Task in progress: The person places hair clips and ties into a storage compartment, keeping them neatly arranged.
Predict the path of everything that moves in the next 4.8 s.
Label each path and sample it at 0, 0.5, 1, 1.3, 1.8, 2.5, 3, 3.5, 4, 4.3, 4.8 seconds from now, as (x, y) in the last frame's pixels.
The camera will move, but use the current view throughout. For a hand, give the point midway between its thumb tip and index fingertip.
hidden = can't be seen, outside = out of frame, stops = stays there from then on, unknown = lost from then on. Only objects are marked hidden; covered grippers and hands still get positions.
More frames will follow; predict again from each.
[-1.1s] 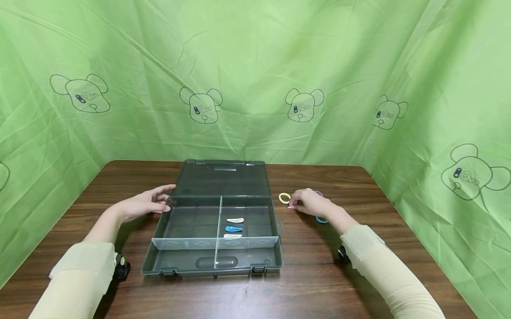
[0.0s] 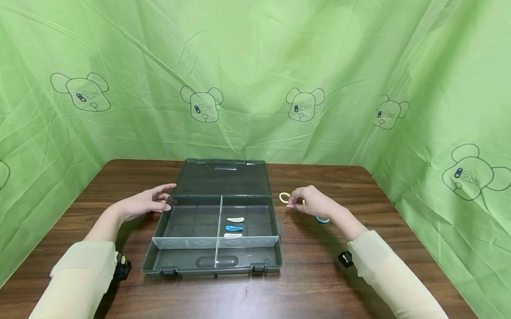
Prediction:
pink hair clip: (292, 206) (286, 202) (271, 211) (262, 216) (257, 224) (256, 232) stops
right hand: (290, 208) (285, 203) (269, 213) (259, 219) (254, 226) (254, 234) (253, 236) (254, 235) (255, 230) (260, 225) (273, 215)

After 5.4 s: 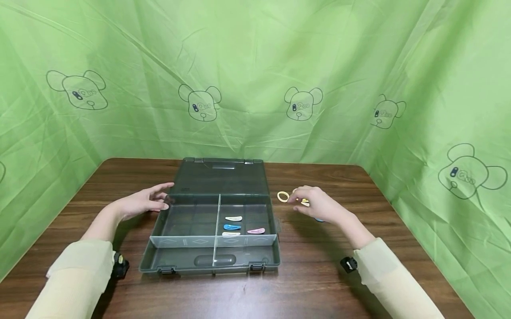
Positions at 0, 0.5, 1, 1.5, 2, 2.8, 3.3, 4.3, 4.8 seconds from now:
beige hair clip: (307, 205) (307, 205) (307, 205) (308, 204) (307, 204) (306, 204) (306, 205) (299, 200) (286, 198)
right hand: (291, 208) (303, 206) (307, 204) (307, 207) (307, 206) (306, 205) (307, 205) (299, 201) (288, 200)

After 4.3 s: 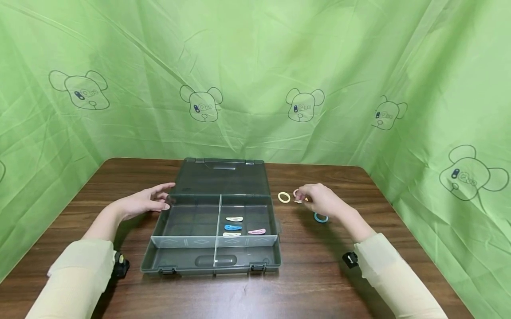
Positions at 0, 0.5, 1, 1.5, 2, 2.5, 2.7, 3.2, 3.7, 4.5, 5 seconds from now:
beige hair clip: (300, 201) (287, 198) (273, 203) (260, 213) (254, 219) (255, 224) stops
right hand: (300, 202) (289, 200) (274, 204) (258, 214) (252, 220) (252, 224) (252, 225) (251, 226) (252, 227) (251, 226) (255, 222)

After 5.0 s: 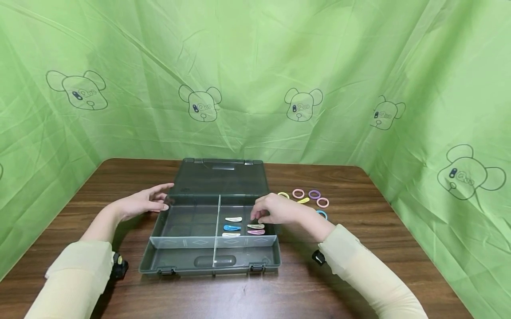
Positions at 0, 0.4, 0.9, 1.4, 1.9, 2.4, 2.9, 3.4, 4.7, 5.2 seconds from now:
yellow hair clip: (303, 201) (303, 201) (303, 201) (303, 201) (303, 201) (302, 201) (302, 200) (301, 200) (294, 201) (287, 197)
right hand: (254, 222) (264, 217) (280, 210) (298, 201) (304, 198) (301, 201) (302, 202) (301, 202) (295, 202) (289, 199)

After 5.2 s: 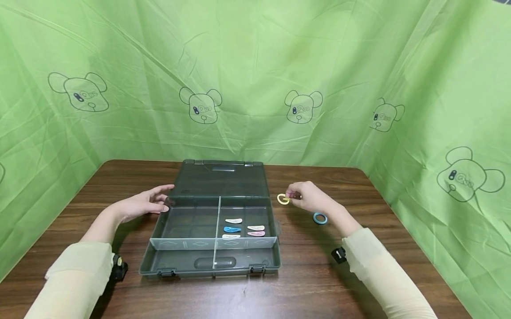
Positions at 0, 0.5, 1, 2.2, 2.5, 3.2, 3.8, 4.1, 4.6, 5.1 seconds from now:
yellow hair clip: (287, 198) (278, 199) (267, 204) (252, 218) stops
right hand: (289, 200) (278, 200) (266, 205) (251, 218) (251, 220) (251, 221) (253, 220) (259, 216) (280, 208) (298, 209)

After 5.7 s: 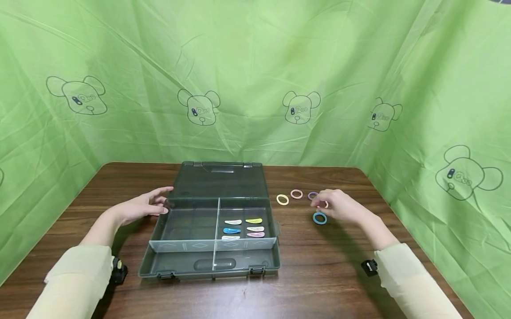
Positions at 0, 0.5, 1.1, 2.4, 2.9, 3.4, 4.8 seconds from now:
blue hair tie: (319, 218) (319, 218) (320, 218) (315, 219) (309, 215) (301, 210) (253, 196)
right hand: (315, 209) (319, 213) (318, 215) (313, 216) (308, 212) (299, 207) (250, 190)

